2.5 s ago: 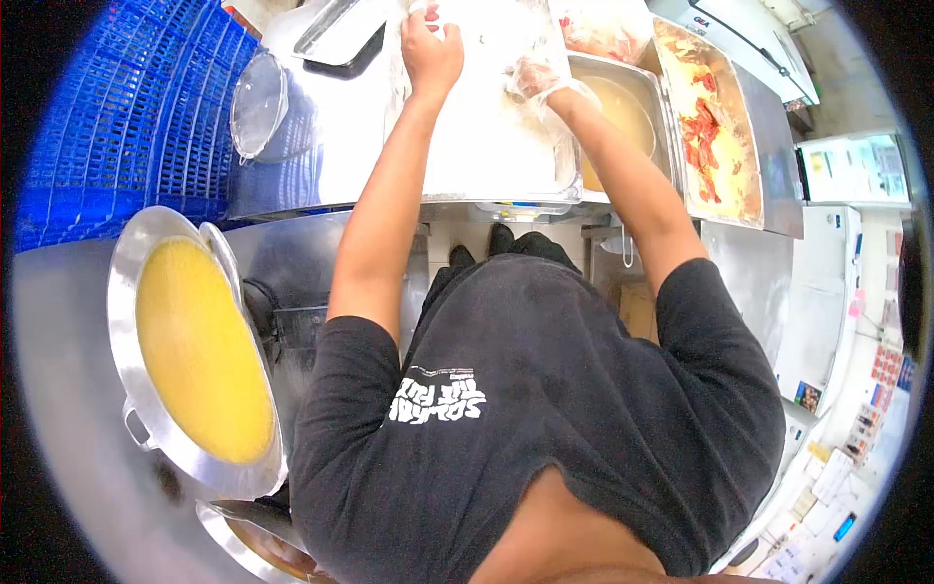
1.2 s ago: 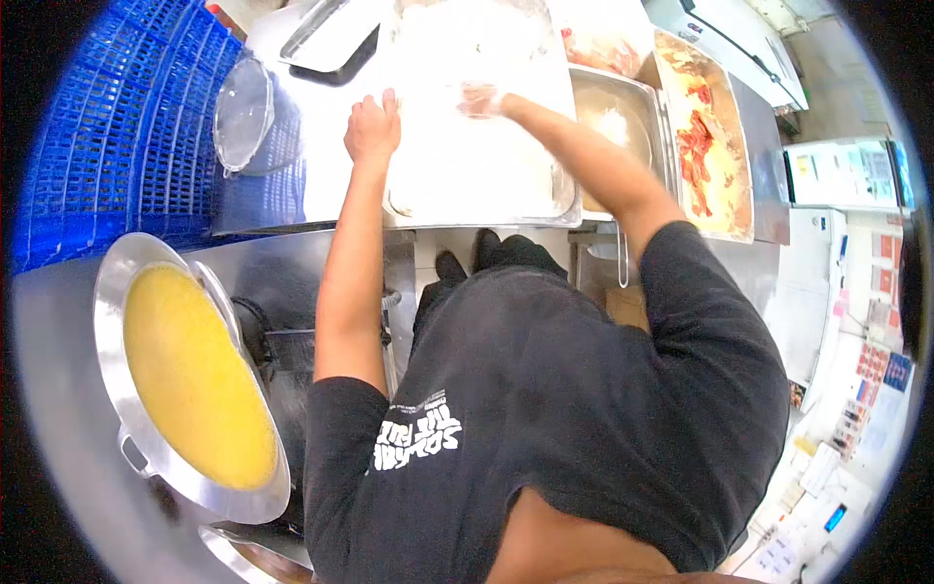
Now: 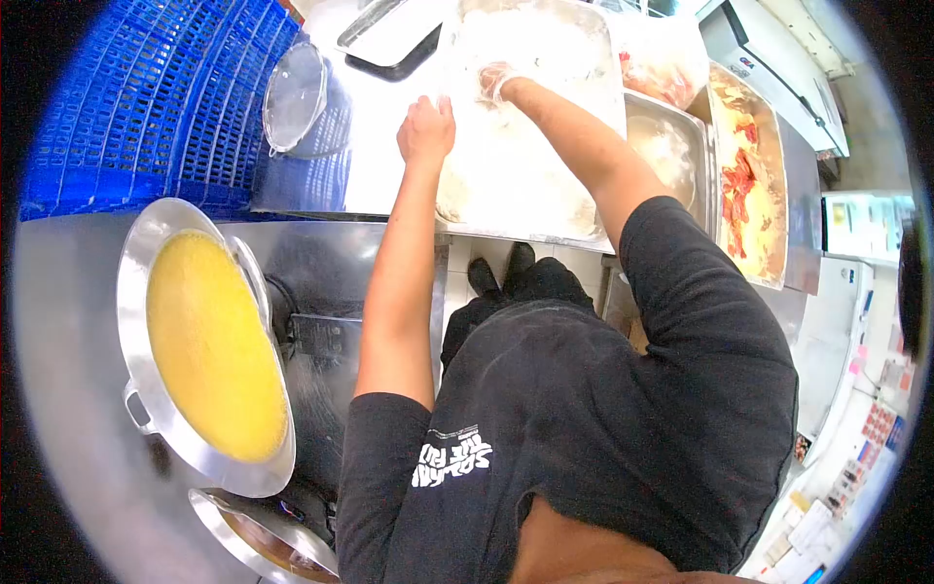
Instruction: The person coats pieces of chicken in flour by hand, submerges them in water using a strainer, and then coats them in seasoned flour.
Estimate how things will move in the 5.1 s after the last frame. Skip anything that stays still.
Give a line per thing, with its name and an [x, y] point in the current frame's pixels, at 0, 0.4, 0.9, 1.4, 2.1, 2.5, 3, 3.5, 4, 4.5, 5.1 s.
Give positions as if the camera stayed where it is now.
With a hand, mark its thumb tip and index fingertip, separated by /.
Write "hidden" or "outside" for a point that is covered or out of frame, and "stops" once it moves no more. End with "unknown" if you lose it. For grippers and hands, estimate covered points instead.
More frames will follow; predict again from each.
flour-coated chicken piece: [487, 88] [547, 111] [541, 109] [523, 106] [535, 129] [552, 128] [650, 162] hidden hidden hidden hidden
flour-coated chicken piece: hidden hidden hidden hidden hidden hidden hidden [559, 73] [554, 150] [539, 189] [563, 185]
left hand: [447, 98]/[429, 109] [449, 102]/[430, 110] [450, 104]/[430, 110] [449, 103]/[429, 108] [445, 88]/[423, 83] [508, 60]/[488, 42] [451, 98]/[423, 100] [449, 97]/[430, 110] stops
right hand: [484, 99]/[487, 84] [543, 128]/[541, 107] [527, 118]/[524, 108] [527, 112]/[516, 97] [521, 130]/[528, 114] [537, 133]/[553, 120] [670, 158]/[662, 161] [560, 82]/[566, 69] [537, 165]/[535, 145] [527, 204]/[523, 185] [555, 194]/[548, 180]

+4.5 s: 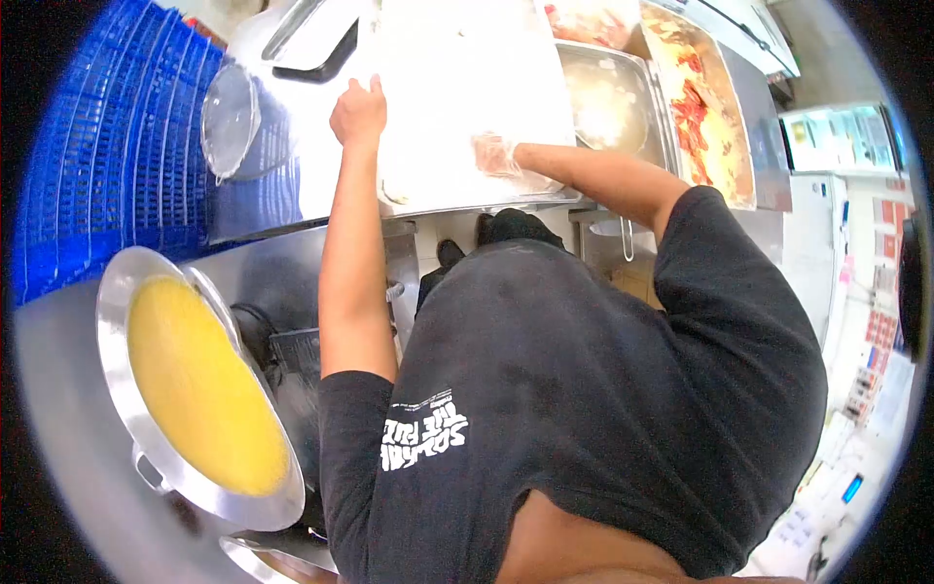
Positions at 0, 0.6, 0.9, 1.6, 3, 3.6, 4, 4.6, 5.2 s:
flour-coated chicken piece: [487, 155] [511, 145] [502, 97] [482, 96] hidden hidden hidden hidden hidden
flour-coated chicken piece: hidden hidden hidden hidden [485, 127] [433, 154] [475, 150] [483, 152] [479, 91]
left hand: [378, 78]/[360, 92] [379, 79]/[359, 92] [377, 77]/[351, 76] [452, 43]/[441, 27] [374, 90]/[356, 99] stops
right hand: [478, 172]/[471, 154] [504, 155]/[495, 144] [495, 91]/[490, 80] [468, 88]/[468, 82] [464, 137]/[468, 130] [420, 165]/[424, 161] [458, 158]/[460, 153] [476, 154]/[477, 150] [474, 112]/[473, 111]

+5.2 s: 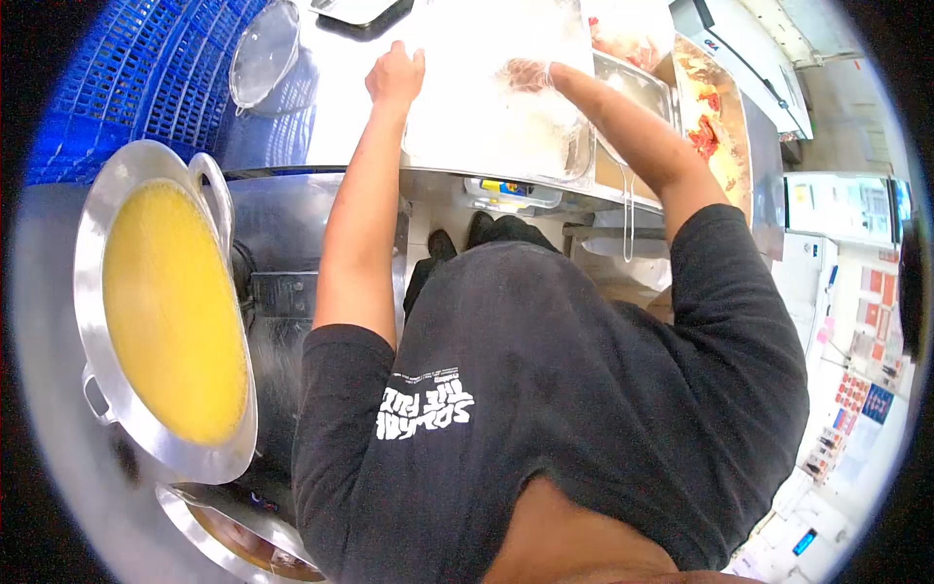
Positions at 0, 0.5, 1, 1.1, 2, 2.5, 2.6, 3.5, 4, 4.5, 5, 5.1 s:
flour-coated chicken piece: [515, 76] [524, 134] [473, 126] [475, 140] [509, 82] [534, 90] [590, 84] hidden hidden hidden hidden hidden
flour-coated chicken piece: hidden hidden hidden hidden hidden hidden hidden [531, 32] [502, 76] [447, 129] [503, 131] [517, 107]
left hand: [424, 52]/[403, 55] [423, 51]/[402, 50] [420, 54]/[400, 51] [423, 53]/[402, 50] [453, 15]/outside [497, 20]/outside [445, 16]/[419, 3] [425, 50]/[400, 57] stops
right hand: [507, 94]/[505, 94] [498, 134]/[494, 129] [464, 136]/[468, 132] [468, 148]/[471, 143] [499, 84]/[501, 71] [528, 82]/[538, 71] [593, 78]/[598, 71] [522, 33]/[517, 31] [481, 82]/[487, 68] [442, 139]/[445, 131] [483, 146]/[485, 142] [496, 121]/[501, 119]

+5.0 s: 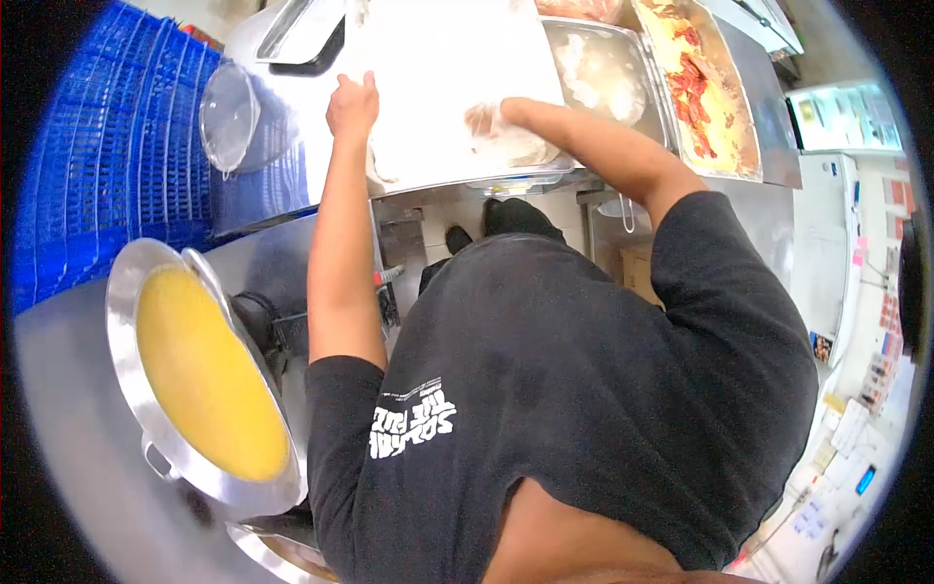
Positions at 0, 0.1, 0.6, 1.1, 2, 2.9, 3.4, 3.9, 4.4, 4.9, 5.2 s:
flour-coated chicken piece: [479, 123] [485, 95] [454, 71] [534, 66] hidden hidden hidden hidden hidden hidden hidden
flour-coated chicken piece: hidden hidden hidden hidden [439, 56] [431, 122] [430, 137] [465, 132] [497, 132] [418, 98] [431, 92]
left hand: [370, 74]/[348, 87] [371, 74]/[348, 87] [385, 30]/[360, 25] [381, 36]/[353, 32] [369, 73]/[343, 74] stops
right hand: [463, 144]/[464, 138] [467, 116]/[473, 112] [436, 74]/[438, 63] [527, 64]/[532, 44] [428, 63]/[436, 55] [423, 135]/[418, 130] [428, 143]/[424, 138] [461, 133]/[443, 124] [494, 145]/[486, 140] [409, 110]/[412, 107] [412, 104]/[412, 105]

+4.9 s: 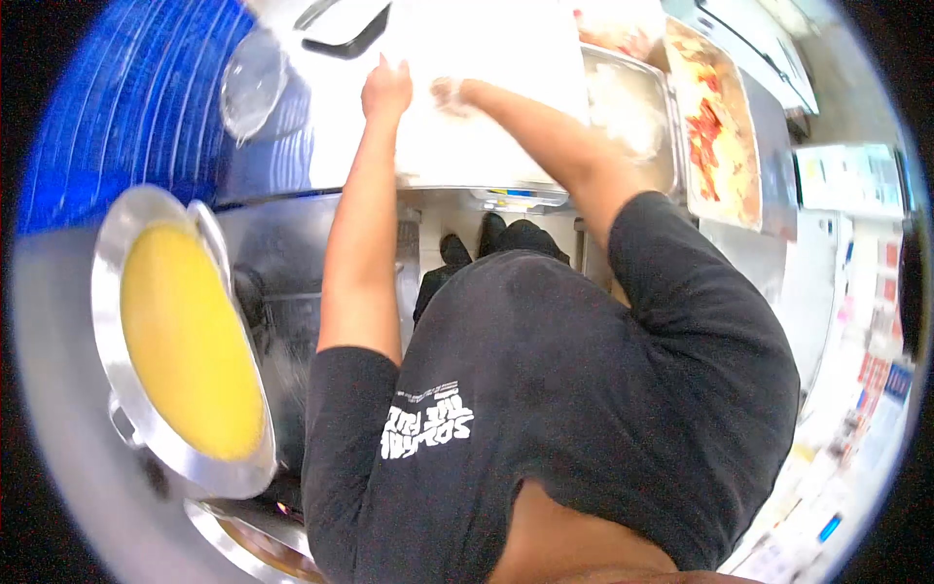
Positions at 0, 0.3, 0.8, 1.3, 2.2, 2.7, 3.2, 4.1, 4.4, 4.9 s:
flour-coated chicken piece: [444, 96] [460, 92] [492, 66] [543, 61] hidden hidden hidden hidden hidden hidden
flour-coated chicken piece: hidden hidden hidden hidden [492, 23] [466, 78] [448, 130] [483, 149] [515, 100] [496, 80]
left hand: [407, 61]/[380, 56] [408, 62]/[382, 55] [455, 1]/outside [420, 3]/outside [405, 52]/[380, 52] [404, 54]/[382, 55] [407, 55]/[383, 56] [406, 58]/[387, 59] [405, 57]/[386, 62] [408, 44]/[383, 34]
right hand: [434, 107]/[437, 104] [440, 101]/[439, 102] [481, 61]/[482, 57] [535, 67]/[533, 50] [480, 28]/[479, 22] [460, 88]/[453, 69] [438, 142]/[435, 127] [477, 164]/[470, 155] [506, 114]/[502, 105] [483, 85]/[488, 77]

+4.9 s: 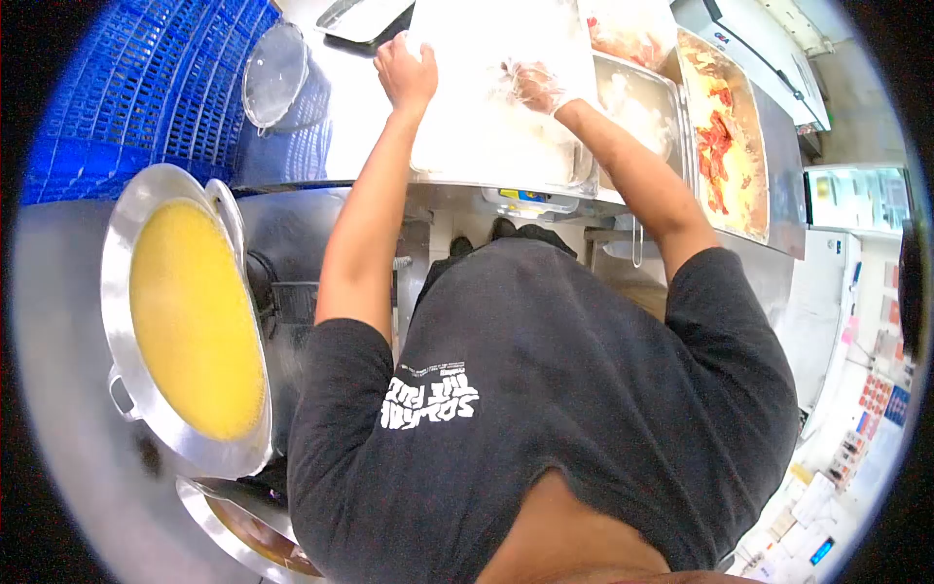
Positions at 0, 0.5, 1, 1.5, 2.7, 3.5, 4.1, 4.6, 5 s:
flour-coated chicken piece: [511, 83] [515, 87] [638, 104] hidden hidden hidden hidden hidden hidden
flour-coated chicken piece: hidden hidden hidden [504, 67] [509, 147] [523, 144] [480, 120] [526, 95] [513, 71]
left hand: [427, 45]/[404, 34] [489, 33]/[473, 15] [427, 68]/[398, 65] [421, 66]/[401, 66] [421, 65]/[406, 69] [421, 64]/[405, 68] [418, 65]/[404, 68] [421, 66]/[405, 69] [420, 34]/[394, 27]
right hand: [498, 88]/[503, 80] [501, 80]/[503, 70] [654, 100]/[652, 93] [503, 73]/[499, 68] [506, 159]/[489, 147] [514, 153]/[509, 147] [463, 137]/[460, 123] [509, 98]/[510, 91] [501, 76]/[501, 66]

